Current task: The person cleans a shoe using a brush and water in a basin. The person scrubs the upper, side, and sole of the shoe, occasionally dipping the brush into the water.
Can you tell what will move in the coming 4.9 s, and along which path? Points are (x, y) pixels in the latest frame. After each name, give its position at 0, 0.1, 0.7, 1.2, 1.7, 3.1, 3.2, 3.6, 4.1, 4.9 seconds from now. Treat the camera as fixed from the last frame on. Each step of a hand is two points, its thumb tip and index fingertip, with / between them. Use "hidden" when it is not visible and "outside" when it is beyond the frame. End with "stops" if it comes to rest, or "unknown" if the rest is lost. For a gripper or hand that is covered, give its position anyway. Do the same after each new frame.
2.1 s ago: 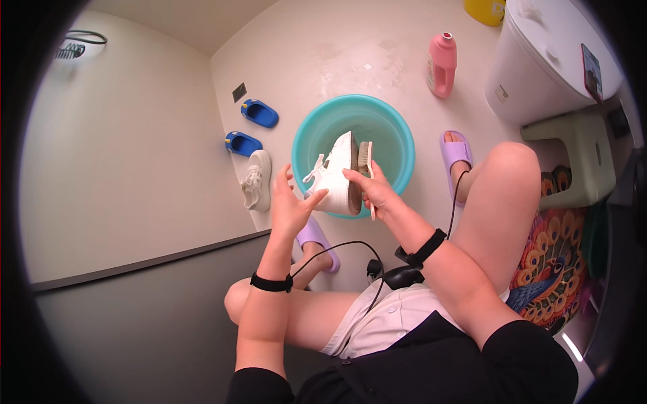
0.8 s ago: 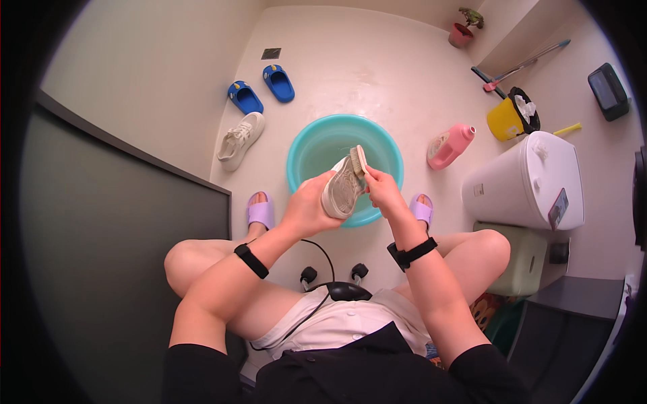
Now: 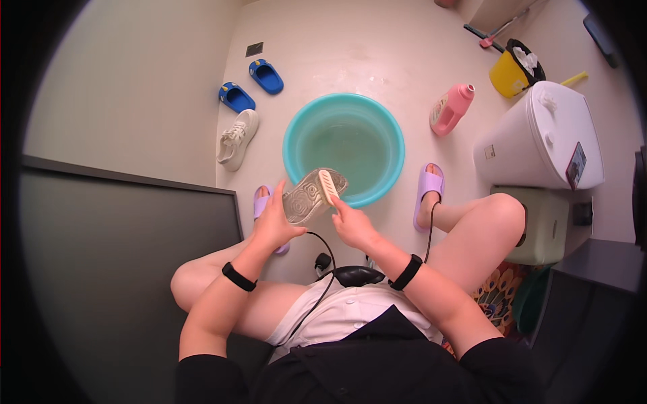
cream scrub brush: (329, 189) (324, 191) (334, 178) (326, 176) (318, 174) (327, 179) (341, 172) (327, 178) (362, 165) (330, 183)
right hand: (334, 216)/(335, 196) (329, 221)/(329, 200) (343, 194)/(340, 186) (337, 189)/(334, 182) (332, 187)/(328, 178) (345, 198)/(339, 185) (353, 192)/(349, 180) (343, 198)/(339, 184) (371, 180)/(370, 174) (352, 206)/(344, 191)

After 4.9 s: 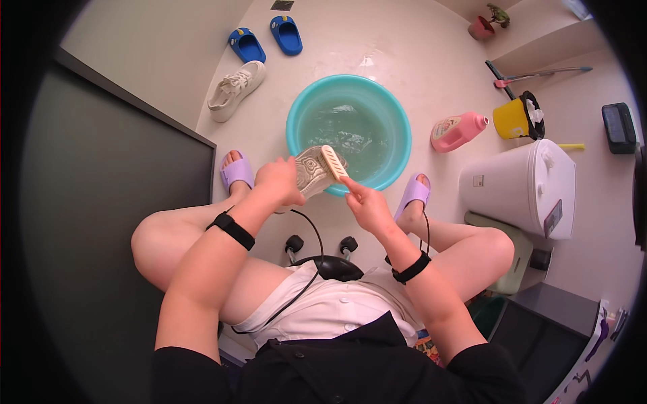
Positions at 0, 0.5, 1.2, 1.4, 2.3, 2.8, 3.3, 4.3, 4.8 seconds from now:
cream scrub brush: (335, 165) (336, 163) (346, 152) (320, 153) (332, 157) (315, 158) (322, 159) (349, 162) (332, 164)
right hand: (351, 195)/(346, 177) (349, 192)/(344, 175) (355, 169)/(350, 158) (337, 172)/(329, 159) (353, 173)/(346, 162) (335, 177)/(328, 166) (343, 182)/(334, 169) (364, 184)/(358, 171) (352, 186)/(345, 172)

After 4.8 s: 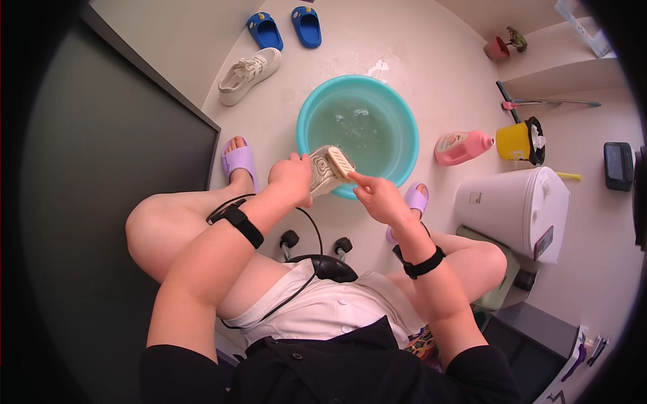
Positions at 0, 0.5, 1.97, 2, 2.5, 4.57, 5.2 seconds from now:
cream scrub brush: (341, 165) (334, 167) (325, 157) (332, 154) (343, 154) (371, 161) (360, 155)
right hand: (359, 190)/(352, 174) (350, 198)/(343, 186) (341, 189)/(335, 172) (343, 186)/(337, 169) (351, 181)/(346, 169) (368, 174)/(367, 165) (364, 174)/(362, 162)

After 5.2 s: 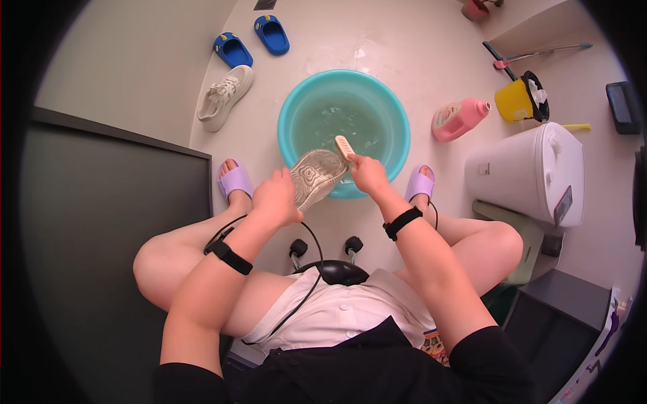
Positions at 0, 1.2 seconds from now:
cream scrub brush: (346, 150) (323, 128)
right hand: (354, 169)/(350, 157) (336, 164)/(332, 139)

